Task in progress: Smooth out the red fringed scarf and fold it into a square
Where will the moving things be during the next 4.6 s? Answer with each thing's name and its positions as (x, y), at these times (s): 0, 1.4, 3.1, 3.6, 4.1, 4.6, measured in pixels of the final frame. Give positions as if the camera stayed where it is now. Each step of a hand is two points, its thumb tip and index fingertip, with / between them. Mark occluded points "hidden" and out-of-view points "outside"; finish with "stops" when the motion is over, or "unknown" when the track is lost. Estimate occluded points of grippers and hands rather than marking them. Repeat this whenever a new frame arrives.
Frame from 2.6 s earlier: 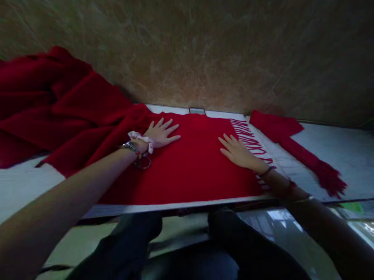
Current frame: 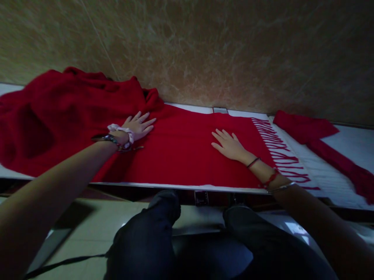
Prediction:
left hand: (152, 126)/(155, 121) (163, 135)/(164, 126) (162, 127)/(158, 119) unknown
right hand: (212, 144)/(212, 134) (246, 149)/(246, 140) (238, 140)/(238, 129) (243, 138)/(244, 130) (219, 145)/(219, 133) (212, 144)/(212, 132)

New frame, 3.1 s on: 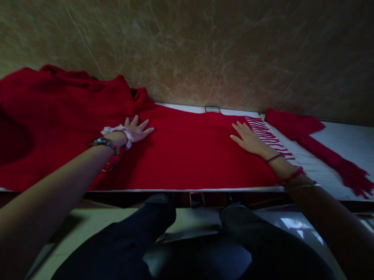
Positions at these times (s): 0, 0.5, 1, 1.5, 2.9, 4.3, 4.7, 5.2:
red fringed scarf: (155, 148) (157, 144) (157, 146) (151, 146) (164, 147) (151, 146) (149, 146) (153, 144)
right hand: (230, 138)/(231, 127) (236, 136)/(237, 128) (212, 144)/(212, 132) (204, 143)/(205, 131) (233, 122)/(236, 115) (193, 140)/(194, 129) (187, 146)/(188, 135) (226, 141)/(227, 131)

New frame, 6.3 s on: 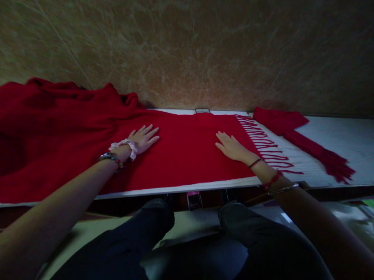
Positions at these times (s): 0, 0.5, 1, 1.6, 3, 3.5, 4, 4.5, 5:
red fringed scarf: (151, 151) (157, 150) (162, 151) (157, 151) (139, 151) (155, 154) (156, 154) (151, 154) (144, 160)
left hand: (158, 136)/(157, 128) (171, 123)/(169, 115) (179, 123)/(179, 118) (177, 133)/(178, 126) (129, 139)/(130, 129) (141, 117)/(143, 109) (138, 116)/(140, 111) (123, 116)/(129, 115) unknown
right hand: (219, 143)/(218, 133) (234, 127)/(233, 120) (234, 125)/(234, 120) (216, 139)/(213, 131) (211, 136)/(210, 126) (229, 120)/(227, 115) (229, 118)/(224, 117) (240, 121)/(237, 119) (258, 158)/(248, 157)

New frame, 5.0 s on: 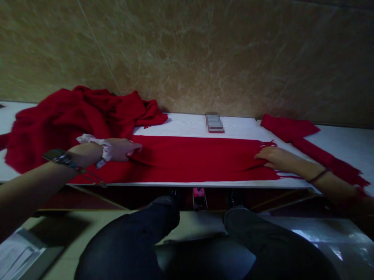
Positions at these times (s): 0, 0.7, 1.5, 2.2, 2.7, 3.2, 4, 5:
red fringed scarf: (158, 157) (160, 146) (162, 149) (163, 150) (165, 146) (166, 147) (167, 145) (164, 145)
right hand: (264, 162)/(254, 161) (260, 155)/(247, 149) (265, 157)/(254, 155) (269, 163)/(257, 159) (266, 162)/(254, 159) (267, 165)/(255, 161) (233, 155)/(232, 143) (245, 144)/(247, 137)

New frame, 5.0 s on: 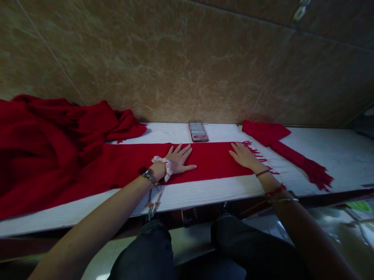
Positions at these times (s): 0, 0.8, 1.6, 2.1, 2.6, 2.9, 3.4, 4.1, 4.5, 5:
red fringed scarf: (143, 161) (142, 161) (143, 160) (151, 162) stops
right hand: (229, 151)/(231, 144) (244, 155)/(242, 148) (261, 155)/(258, 153) (265, 160)/(262, 163) (261, 160)/(257, 158) (245, 155)/(238, 151) (247, 151)/(239, 147) (242, 147)/(235, 145) (245, 137)/(239, 136) (246, 142)/(239, 137)

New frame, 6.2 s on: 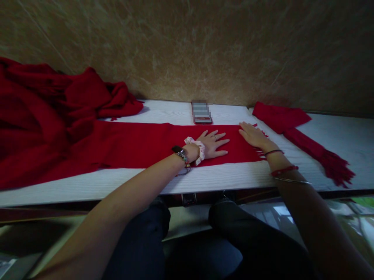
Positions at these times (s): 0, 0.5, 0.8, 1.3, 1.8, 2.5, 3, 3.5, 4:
right hand: (239, 130)/(238, 124) (247, 130)/(244, 122) (259, 140)/(256, 133) (262, 150)/(256, 141) (265, 161)/(259, 162) (277, 160)/(272, 161) (270, 161)/(268, 163) (275, 162)/(269, 162) unknown

